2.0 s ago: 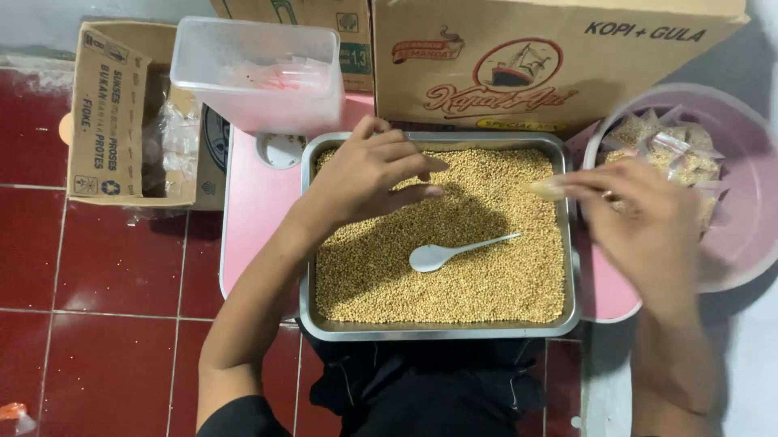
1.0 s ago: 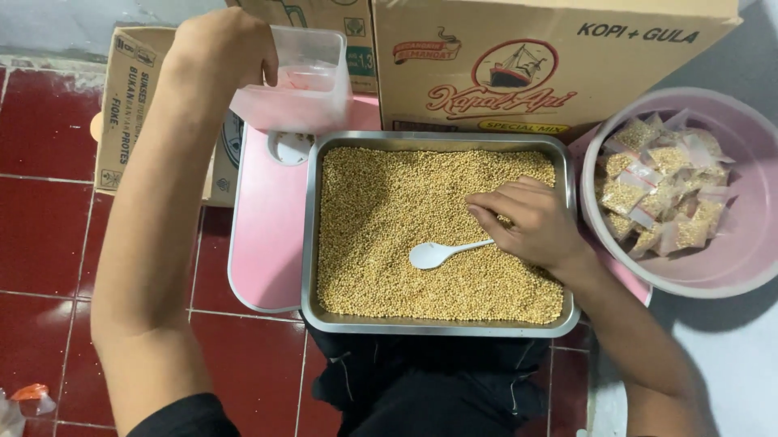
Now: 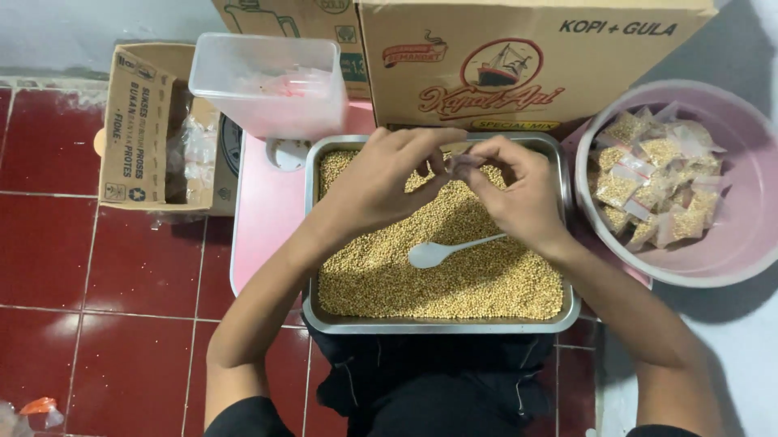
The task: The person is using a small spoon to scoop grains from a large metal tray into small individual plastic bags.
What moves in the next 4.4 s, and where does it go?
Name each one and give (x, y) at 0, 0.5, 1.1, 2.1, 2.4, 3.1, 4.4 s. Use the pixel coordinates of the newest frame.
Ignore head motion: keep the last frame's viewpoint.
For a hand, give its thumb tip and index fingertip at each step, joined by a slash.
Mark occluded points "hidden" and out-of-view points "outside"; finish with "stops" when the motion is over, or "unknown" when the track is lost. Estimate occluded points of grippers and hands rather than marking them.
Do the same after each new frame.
white plastic spoon: (449, 249) (449, 249) (449, 249) (457, 246) (520, 210) (467, 188) (468, 180)
small clear zip bag: (459, 163) (442, 182) (433, 195) (421, 185) (421, 183) (423, 181) (427, 186)
left hand: (442, 176)/(467, 129) (443, 198)/(439, 154) (449, 211)/(453, 179) (436, 205)/(445, 174) (432, 206)/(444, 170) (417, 201)/(417, 174) (436, 209)/(438, 176)
right hand: (459, 171)/(464, 162) (455, 180)/(459, 176) (484, 192)/(459, 191) (488, 252)/(487, 242) (544, 213)/(546, 212) (485, 195)/(485, 190) (507, 173)/(486, 161)

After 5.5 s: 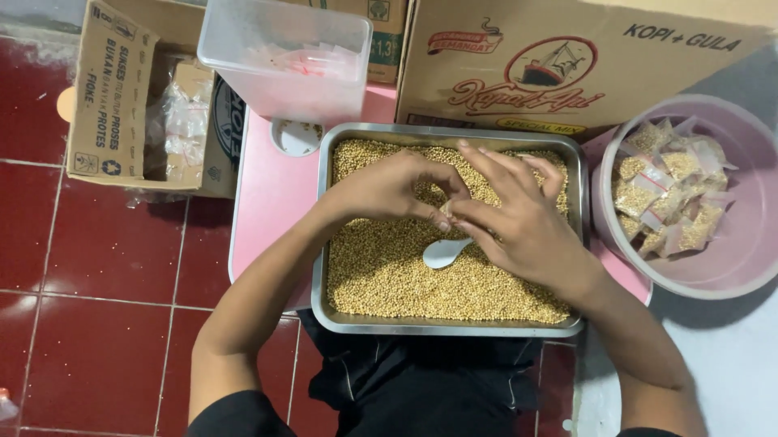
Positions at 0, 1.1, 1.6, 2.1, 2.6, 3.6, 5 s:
small clear zip bag: (447, 211) (466, 201) (466, 203) (471, 198) (470, 203) (468, 204) (662, 181)
left hand: (449, 231)/(464, 203) (456, 203)/(460, 196) (454, 208)/(451, 202) (459, 194)/(456, 192) (459, 203)/(451, 204) (457, 200)/(442, 202) (444, 179)/(442, 179)
right hand: (462, 218)/(454, 209) (477, 204)/(475, 197) (480, 209)/(477, 205) (479, 206)/(478, 195) (486, 205)/(481, 200) (477, 210)/(474, 200) (690, 197)/(692, 177)

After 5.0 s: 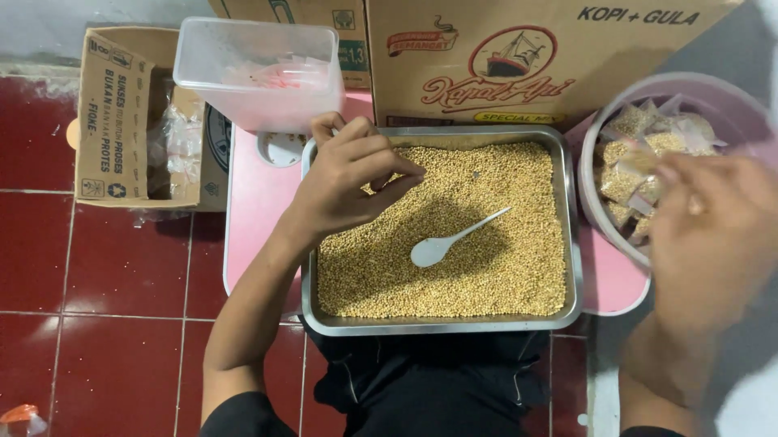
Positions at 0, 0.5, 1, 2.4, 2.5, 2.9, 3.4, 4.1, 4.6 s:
small clear zip bag: hidden hidden hidden (451, 158) (442, 170) (440, 186) (430, 190) (440, 205) (420, 180)
left hand: (422, 178)/(419, 178) (258, 23)/(270, 21) (223, 71)/(237, 56) (406, 152)/(417, 100) (460, 200)/(448, 135) (458, 212)/(454, 157) (441, 205)/(447, 177) (448, 213)/(447, 211) (429, 189)/(435, 172)
right hand: (674, 176)/(673, 155) (629, 193)/(642, 177) (602, 227)/(600, 227) (469, 157)/(465, 145) (460, 168)/(458, 160) (455, 170)/(458, 185) (477, 187)/(450, 183) (442, 229)/(437, 214) (496, 203)/(481, 201)

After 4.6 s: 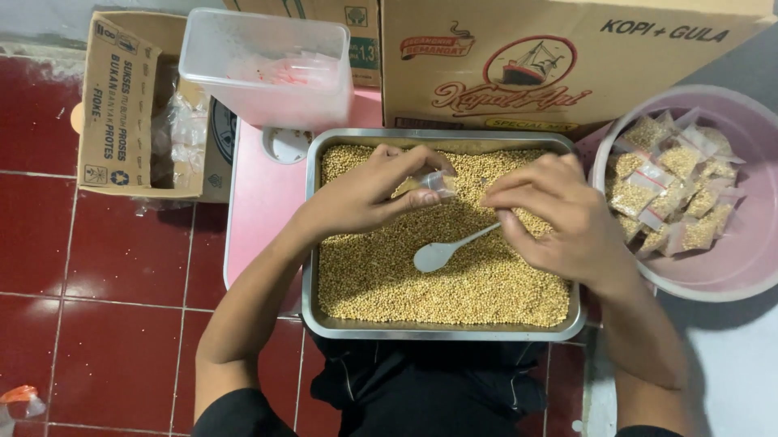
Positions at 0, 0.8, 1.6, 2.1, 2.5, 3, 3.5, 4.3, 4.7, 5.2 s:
white plastic spoon: (453, 246) (475, 238) (464, 178) (472, 190) (476, 181) (472, 181) (472, 175) (472, 225) (460, 240) (460, 240)
small clear zip bag: (429, 186) (421, 172) (410, 166) (409, 177) (416, 178) (418, 177) (426, 175) (421, 172) (448, 187) (453, 182)
left hand: (438, 195)/(444, 178) (430, 195)/(429, 155) (409, 184)/(410, 150) (410, 186)/(414, 156) (418, 196)/(441, 152) (419, 191)/(449, 138) (426, 189)/(448, 136) (430, 185)/(453, 125) (432, 197)/(469, 149) (440, 197)/(444, 186)
right hand: (505, 212)/(490, 210) (501, 240)/(502, 237) (484, 184)/(483, 173) (500, 196)/(493, 193) (505, 185)/(501, 180) (503, 185)/(500, 181) (509, 179)/(495, 173) (506, 224)/(485, 210) (459, 205)/(454, 189) (461, 196)/(454, 182)

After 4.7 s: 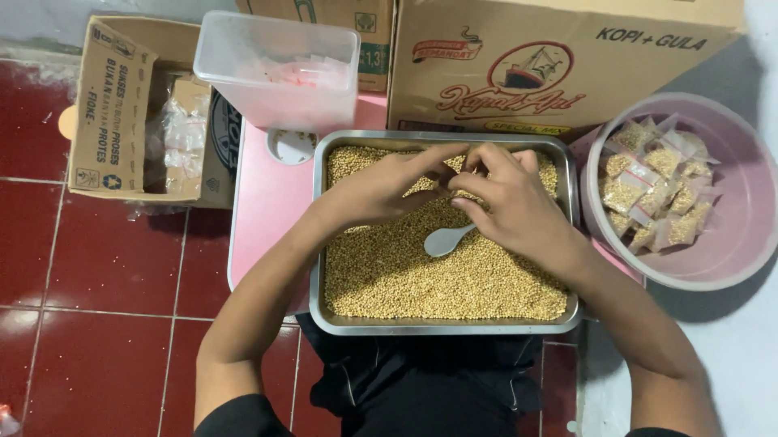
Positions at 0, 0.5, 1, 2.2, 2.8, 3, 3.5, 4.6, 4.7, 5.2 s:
small clear zip bag: (447, 185) (452, 180) (451, 179) (455, 185) (452, 188) (453, 188) (451, 197) (645, 214) (700, 220) (685, 238)
left hand: (432, 194)/(467, 147) (439, 194)/(443, 184) (440, 191)/(443, 180) (445, 189)/(442, 187) (445, 191)/(444, 186) (443, 190)/(441, 185) (442, 196)/(438, 195) (435, 193)/(440, 187) (434, 193)/(441, 185) (351, 89)/(357, 79)
right hand: (458, 203)/(452, 187) (460, 193)/(453, 179) (464, 194)/(455, 183) (464, 185)/(458, 182) (468, 186)/(464, 186) (463, 189)/(462, 185) (458, 194)/(459, 195) (684, 223)/(673, 202) (746, 210)/(731, 200) (585, 236)/(588, 223)

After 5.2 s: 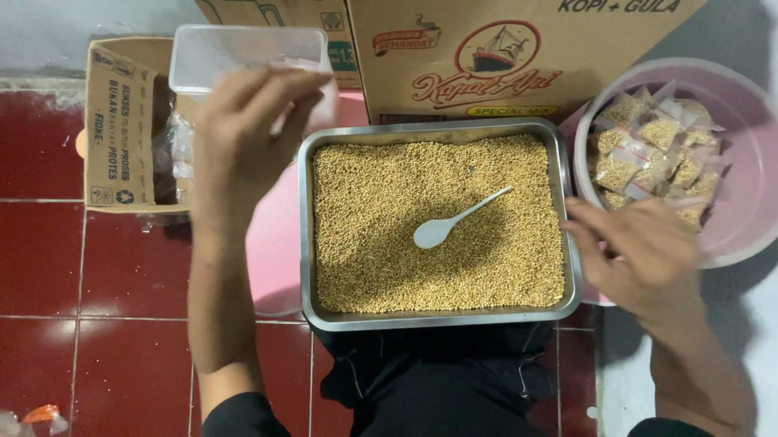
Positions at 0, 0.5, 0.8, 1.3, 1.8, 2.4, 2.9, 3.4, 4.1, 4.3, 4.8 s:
small clear zip bag: hidden hidden hidden hidden (251, 43) (430, 152) (431, 153) (435, 160) (418, 167) (419, 171) (419, 175)
left hand: (316, 92)/(319, 82) (227, 80)/(255, 74) (224, 75)/(242, 65) (213, 63)/(239, 47) (246, 20)/(250, 15) (421, 145)/(433, 126) (422, 180)/(423, 98) (437, 183)/(433, 130) (428, 173)/(424, 140) (432, 185)/(433, 153) (430, 186)/(434, 168)
right hand: (573, 223)/(575, 210) (469, 225)/(450, 211) (470, 225)/(454, 216) (468, 226)/(456, 215) (468, 220)/(457, 212) (449, 157)/(445, 140) (455, 144)/(460, 112) (444, 155)/(450, 119) (461, 159)/(448, 157) (445, 183)/(430, 169) (438, 184)/(428, 180)

